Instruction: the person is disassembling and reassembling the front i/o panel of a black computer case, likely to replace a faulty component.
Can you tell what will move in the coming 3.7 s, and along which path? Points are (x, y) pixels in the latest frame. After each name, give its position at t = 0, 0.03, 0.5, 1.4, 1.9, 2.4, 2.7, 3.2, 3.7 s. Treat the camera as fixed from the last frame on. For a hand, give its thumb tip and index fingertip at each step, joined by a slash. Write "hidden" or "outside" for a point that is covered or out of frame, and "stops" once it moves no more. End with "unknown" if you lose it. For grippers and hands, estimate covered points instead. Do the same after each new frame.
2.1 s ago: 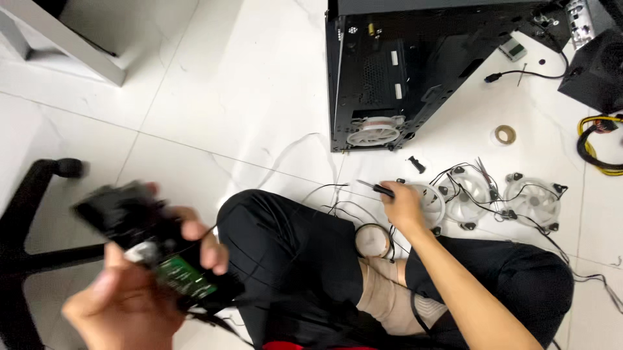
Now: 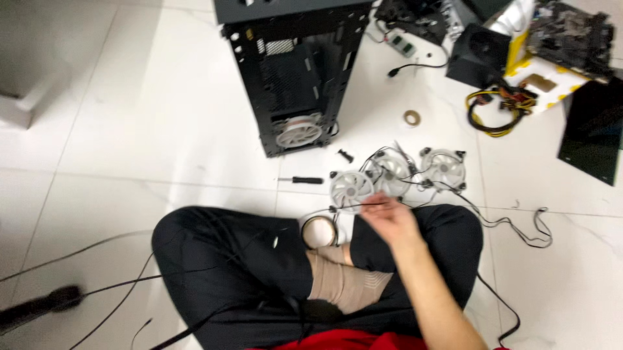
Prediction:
black front I/O panel with cables: hidden hidden hidden (326, 197) (332, 192) (377, 227) (380, 230) (381, 229) (321, 192)
right hand: (384, 195)/(383, 193) (396, 194)/(396, 190) (499, 180)/(501, 174) (358, 184)/(359, 178) (357, 189)/(357, 186) (392, 222)/(381, 200) (392, 229)/(382, 203) (395, 230)/(392, 211) (362, 210)/(350, 196)

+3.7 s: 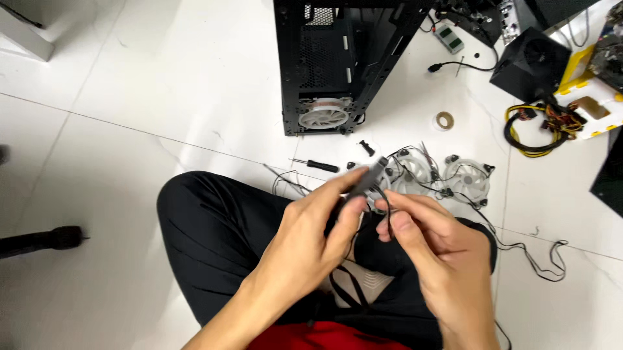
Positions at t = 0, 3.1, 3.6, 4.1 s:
black-handled screwdriver: (318, 165) (493, 12) (517, 38) (467, 143)
right hand: (399, 217)/(387, 199) (487, 24)/(486, 23) (487, 58)/(484, 60) (447, 141)/(440, 146)

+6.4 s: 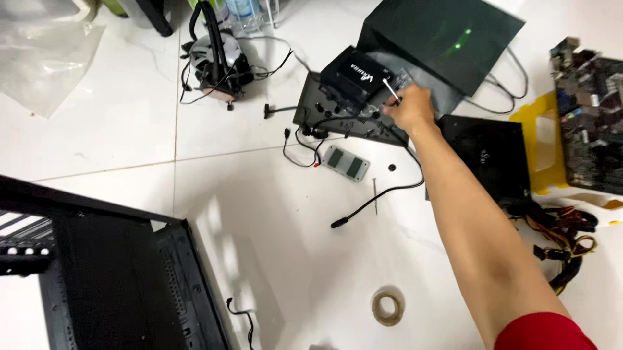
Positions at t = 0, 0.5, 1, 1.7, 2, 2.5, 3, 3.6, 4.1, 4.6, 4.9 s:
black-handled screwdriver: (396, 97) (422, 200) outside hidden hidden hidden hidden hidden hidden hidden hidden
right hand: (389, 108)/(390, 105) (380, 196)/(384, 195) outside unknown

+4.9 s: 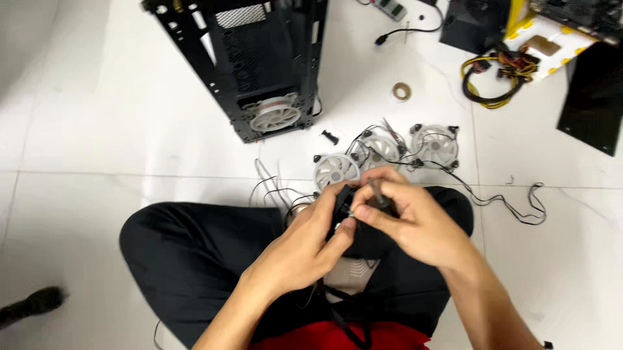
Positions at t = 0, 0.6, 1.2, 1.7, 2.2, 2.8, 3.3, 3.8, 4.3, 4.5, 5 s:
black front I/O panel with cables: (343, 209) (335, 200) (334, 191) (335, 190) (338, 186) (337, 179) (329, 173) (322, 179) (332, 177) stops
black-handled screwdriver: (383, 200) (392, 212) (383, 220) (374, 217) (383, 221) (377, 214) (365, 206) (367, 206) (375, 220) (370, 218) (370, 213)
left hand: (352, 223)/(355, 185) (341, 209)/(339, 183) (342, 201)/(337, 179) (342, 207)/(338, 175) (344, 203)/(340, 178) (345, 190)/(339, 171) (338, 176)/(334, 167) (333, 173)/(324, 182) (340, 176)/(332, 187) stops
right hand: (357, 212)/(352, 210) (384, 221)/(386, 180) (381, 230)/(375, 207) (381, 233)/(371, 209) (368, 232)/(371, 203) (364, 222)/(367, 205) (374, 202)/(358, 196) (372, 213)/(368, 197) (370, 209)/(355, 218) (357, 223)/(359, 202) (366, 222)/(372, 199)

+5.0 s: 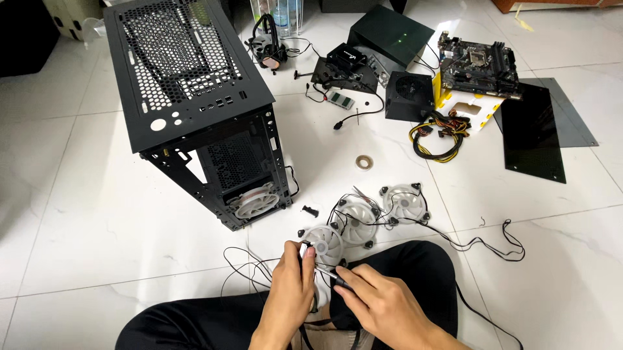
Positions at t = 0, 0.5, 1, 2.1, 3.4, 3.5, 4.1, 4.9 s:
black front I/O panel with cables: (304, 253) (309, 253) (308, 251) (306, 252) (305, 254) (303, 255) (239, 263) (103, 310)
black-handled screwdriver: (339, 280) (351, 282) (355, 280) (352, 283) (344, 280) (346, 285) hidden hidden
left hand: (311, 251)/(306, 261) (313, 257)/(313, 248) (312, 262)/(310, 229) (309, 264)/(310, 229) (309, 263)/(311, 231) (309, 265)/(310, 233) (255, 262)/(238, 227) (130, 302)/(178, 281)
right hand: (337, 289)/(338, 267) (341, 286)/(338, 267) (347, 285)/(345, 268) (355, 275)/(340, 287) (343, 288)/(334, 283) (337, 292)/(331, 277) (342, 216)/(340, 214) (289, 168)/(289, 169)

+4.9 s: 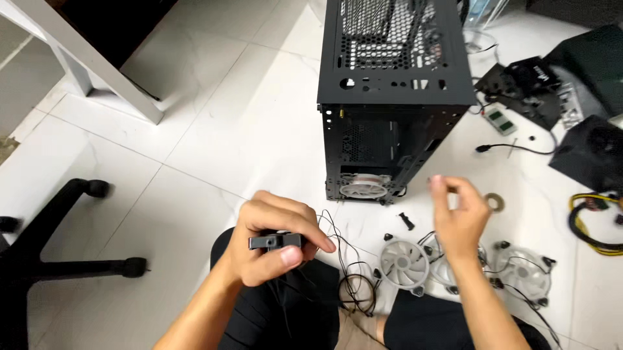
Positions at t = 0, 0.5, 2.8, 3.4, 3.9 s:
black front I/O panel with cables: (274, 241) (177, 255) (392, 204) (352, 204) (353, 215)
left hand: (302, 251)/(330, 249) outside/(182, 306) (232, 309)/(224, 260) (358, 231)/(346, 182) (343, 240)/(343, 191)
right hand: (436, 180)/(432, 180) (338, 304)/(290, 222) (407, 233)/(433, 178) (441, 205)/(438, 155) (412, 163)/(420, 155)

